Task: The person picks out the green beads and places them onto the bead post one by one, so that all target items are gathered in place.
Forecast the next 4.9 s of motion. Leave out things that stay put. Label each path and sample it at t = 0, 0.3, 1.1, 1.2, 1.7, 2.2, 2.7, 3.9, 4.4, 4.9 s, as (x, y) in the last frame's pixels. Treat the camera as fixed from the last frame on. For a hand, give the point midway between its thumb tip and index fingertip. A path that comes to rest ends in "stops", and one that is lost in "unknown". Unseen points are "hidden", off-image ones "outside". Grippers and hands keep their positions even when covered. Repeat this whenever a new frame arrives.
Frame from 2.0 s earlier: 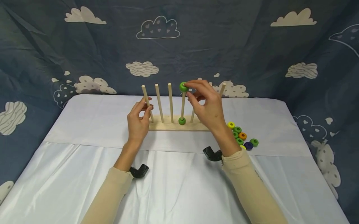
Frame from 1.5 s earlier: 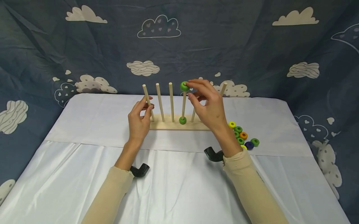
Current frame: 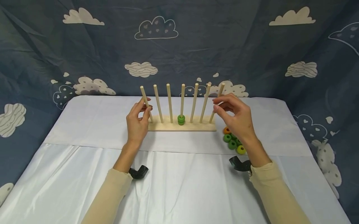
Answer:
right hand: (219, 104) (222, 106) (234, 110) (235, 111) (238, 115) (240, 120) (242, 123) (241, 129) (240, 130) (242, 126)

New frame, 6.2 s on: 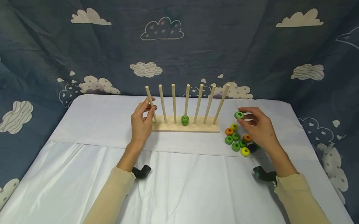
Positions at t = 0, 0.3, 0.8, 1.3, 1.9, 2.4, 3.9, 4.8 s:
green wooden bead: (239, 115) (237, 114) (234, 109) (229, 110) (222, 108) (217, 105) (201, 96) (195, 89)
right hand: (242, 115) (240, 114) (238, 110) (233, 109) (226, 108) (221, 105) (207, 97) (201, 90)

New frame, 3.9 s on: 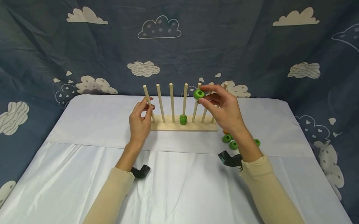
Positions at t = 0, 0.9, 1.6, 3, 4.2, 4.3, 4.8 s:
green wooden bead: (199, 95) (193, 88) (189, 84) (183, 115) stops
right hand: (205, 96) (199, 89) (194, 87) (192, 89) (216, 107) (218, 108) (222, 116)

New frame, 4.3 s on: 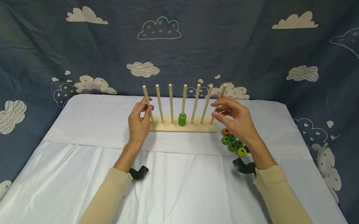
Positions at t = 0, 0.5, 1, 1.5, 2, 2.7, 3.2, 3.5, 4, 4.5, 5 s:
right hand: (217, 110) (221, 117) (226, 122) (230, 125) (230, 129) (232, 135) (234, 138) (234, 139) (234, 139) (232, 139) (229, 139)

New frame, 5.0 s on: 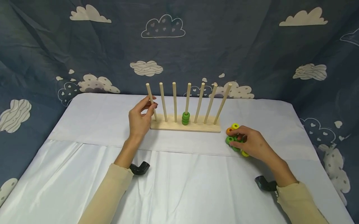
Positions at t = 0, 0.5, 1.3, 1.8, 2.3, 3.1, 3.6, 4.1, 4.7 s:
green wooden bead: (229, 141) (229, 139) (229, 130) (227, 123) (223, 118) (217, 114) (215, 109) (209, 103) (201, 97)
right hand: (233, 138) (233, 139) (235, 127) (231, 122) (226, 118) (220, 115) (219, 110) (213, 104) (207, 98)

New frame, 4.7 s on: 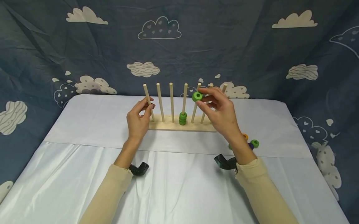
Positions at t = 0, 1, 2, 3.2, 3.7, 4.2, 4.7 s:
green wooden bead: (197, 97) (190, 87) (188, 82) (183, 112) stops
right hand: (203, 98) (195, 89) (192, 86) (195, 90) (203, 93) (212, 100) (218, 103)

